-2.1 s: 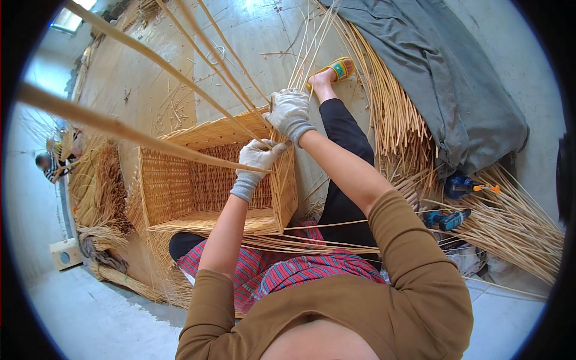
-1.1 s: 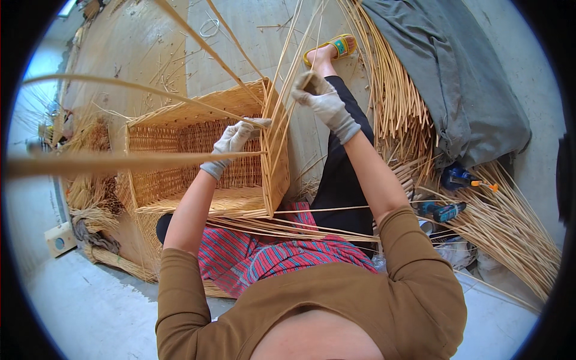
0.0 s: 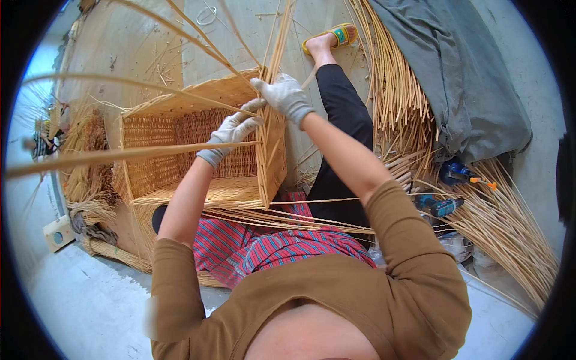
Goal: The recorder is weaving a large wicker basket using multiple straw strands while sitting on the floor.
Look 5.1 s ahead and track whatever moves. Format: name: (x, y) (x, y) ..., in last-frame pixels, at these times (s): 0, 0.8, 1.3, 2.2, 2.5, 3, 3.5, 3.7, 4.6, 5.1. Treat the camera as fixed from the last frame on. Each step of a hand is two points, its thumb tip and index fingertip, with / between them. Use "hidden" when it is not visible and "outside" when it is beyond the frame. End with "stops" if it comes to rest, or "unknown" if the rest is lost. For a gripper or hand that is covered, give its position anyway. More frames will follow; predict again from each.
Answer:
large wicker basket: (205, 148) (196, 150) (201, 147) (198, 149) (196, 151) (200, 148) (199, 145) (199, 148) (196, 148) (191, 152)
left hand: (260, 123)/(263, 105) (243, 98)/(257, 98) (265, 97)/(259, 96) (266, 102)/(268, 93) (264, 100)/(261, 85) (257, 99)/(263, 85) (275, 102)/(272, 85) (273, 102)/(273, 92) (273, 88)/(276, 81) (277, 110)/(271, 91)
right hand: (259, 89)/(271, 87) (242, 106)/(252, 75) (268, 51)/(269, 41) (273, 59)/(274, 46) (267, 60)/(263, 41) (254, 55)/(265, 54) (254, 57)/(268, 52) (254, 55)/(269, 51) (292, 85)/(292, 81) (237, 67)/(240, 55)

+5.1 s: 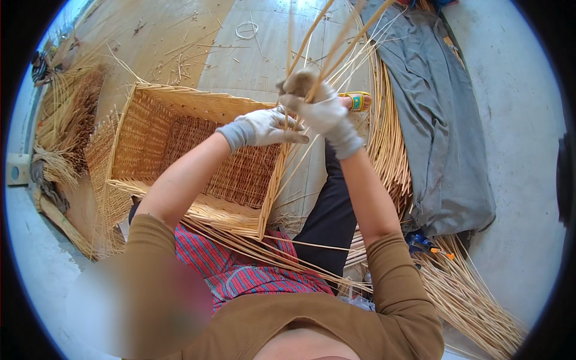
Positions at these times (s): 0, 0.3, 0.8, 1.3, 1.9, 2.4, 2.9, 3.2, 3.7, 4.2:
large wicker basket: (200, 157) (206, 158) (188, 158) (202, 148) (208, 144) (258, 93) (210, 101) (200, 105) (221, 87) (209, 99)
left hand: (301, 153)/(295, 132) (309, 142)/(301, 110) (298, 142)/(299, 117) (153, 167)/(133, 179) (172, 180)/(159, 186) (224, 166)/(206, 159) (135, 151)/(138, 147) (113, 156)/(112, 148) (186, 143)/(168, 138) (185, 171)/(168, 169)
right hand: (292, 101)/(297, 91) (309, 85)/(322, 76) (302, 105)/(296, 103) (299, 98)/(298, 97) (299, 100)/(300, 99) (343, 123)/(336, 123) (303, 49)/(290, 59) (290, 40)/(276, 51) (305, 128)/(302, 129) (298, 146)/(300, 147)

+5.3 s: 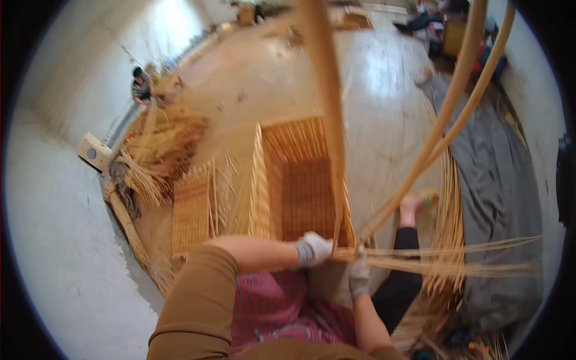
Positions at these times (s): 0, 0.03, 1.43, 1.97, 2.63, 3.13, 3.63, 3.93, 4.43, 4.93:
large wicker basket: (299, 191) (308, 190) (308, 201) (310, 194) (309, 195) (309, 197) stops
left hand: (327, 255)/(330, 245) (328, 252)/(330, 243) (338, 259)/(352, 240) (352, 252)/(351, 243) (353, 250)/(351, 242) (349, 248)/(352, 239) (353, 248)/(354, 240) (354, 247)/(355, 241) (356, 251)/(354, 242) (358, 252)/(357, 243)
right hand: (359, 253)/(371, 239) (358, 253)/(369, 240) (366, 265)/(369, 259) (382, 249)/(388, 247) (374, 255)/(369, 259) (356, 247)/(357, 247) (362, 244)/(363, 244) (364, 250)/(370, 247) (370, 239)/(368, 232) (358, 225)/(356, 209)

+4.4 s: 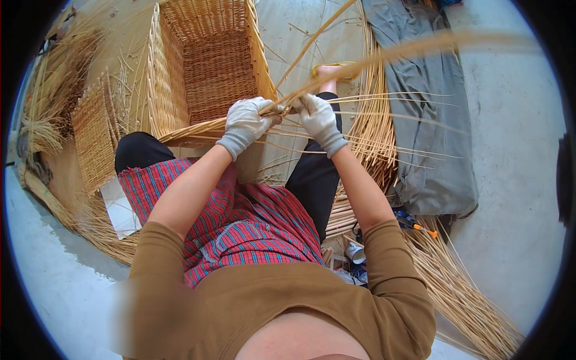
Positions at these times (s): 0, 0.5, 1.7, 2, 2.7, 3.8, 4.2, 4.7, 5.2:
left hand: (281, 120)/(277, 110) (283, 121)/(280, 111) (271, 71)/(274, 35) (262, 134)/(279, 91) (268, 130)/(280, 112) (263, 130)/(282, 120) (269, 124)/(287, 114) (281, 123)/(289, 112) (275, 122)/(286, 112)
right hand: (295, 105)/(291, 98) (281, 86)/(278, 67) (287, 110)/(291, 118) (294, 112)/(300, 110) (335, 102)/(338, 102) (273, 99)/(256, 77) (283, 83)/(266, 60) (288, 83)/(276, 69) (298, 98)/(294, 84)

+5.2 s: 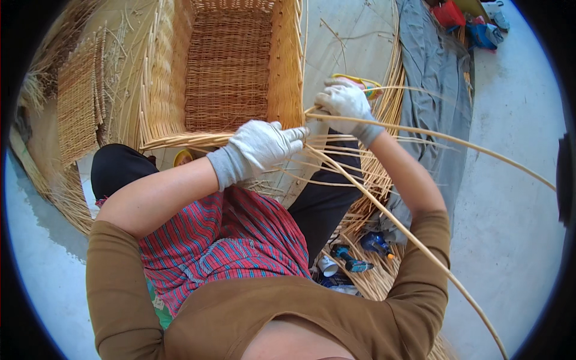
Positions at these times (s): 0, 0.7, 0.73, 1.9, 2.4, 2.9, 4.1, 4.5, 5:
large wicker basket: (225, 67) (232, 55) (232, 54) (234, 59) (247, 55) (233, 55) (222, 60) (223, 63) (228, 69)
left hand: (289, 145)/(304, 135) (281, 147)/(297, 139) (281, 147)/(297, 139) (290, 148)/(296, 134) (296, 146)/(293, 133) (293, 144)/(292, 135) (293, 144)/(290, 139) (300, 143)/(300, 134) (296, 145)/(294, 140)
right hand: (318, 118)/(318, 101) (310, 105)/(306, 77) (310, 105)/(306, 76) (325, 132)/(321, 137) (308, 94)/(308, 95) (286, 85)/(289, 83) (305, 98)/(319, 67) (295, 82)/(303, 82) (318, 116)/(302, 86)

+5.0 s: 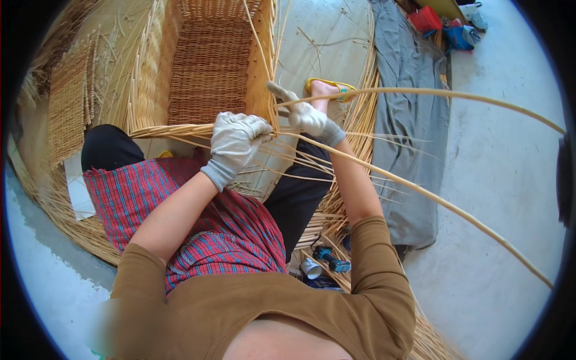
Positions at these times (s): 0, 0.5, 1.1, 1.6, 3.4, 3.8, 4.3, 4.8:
large wicker basket: (207, 67) (200, 70) (223, 88) (226, 92) (235, 74) (237, 72) (232, 74) (227, 76)
thin loose straw strand: hidden hidden hidden hidden (299, 96) (424, 143) (303, 228) (295, 131)
left hand: (269, 136)/(267, 132) (272, 139)/(265, 133) (253, 195)/(245, 184) (256, 199)/(248, 188) (277, 141)/(276, 113) (281, 143)/(279, 106) (276, 134)/(279, 102) (285, 120)/(280, 107)
right hand: (288, 109)/(274, 84) (268, 106)/(275, 94) (275, 161)/(271, 150) (271, 149)/(274, 156) (323, 57)/(315, 51) (306, 68)/(316, 64) (293, 92)/(297, 80) (281, 166)/(292, 161)

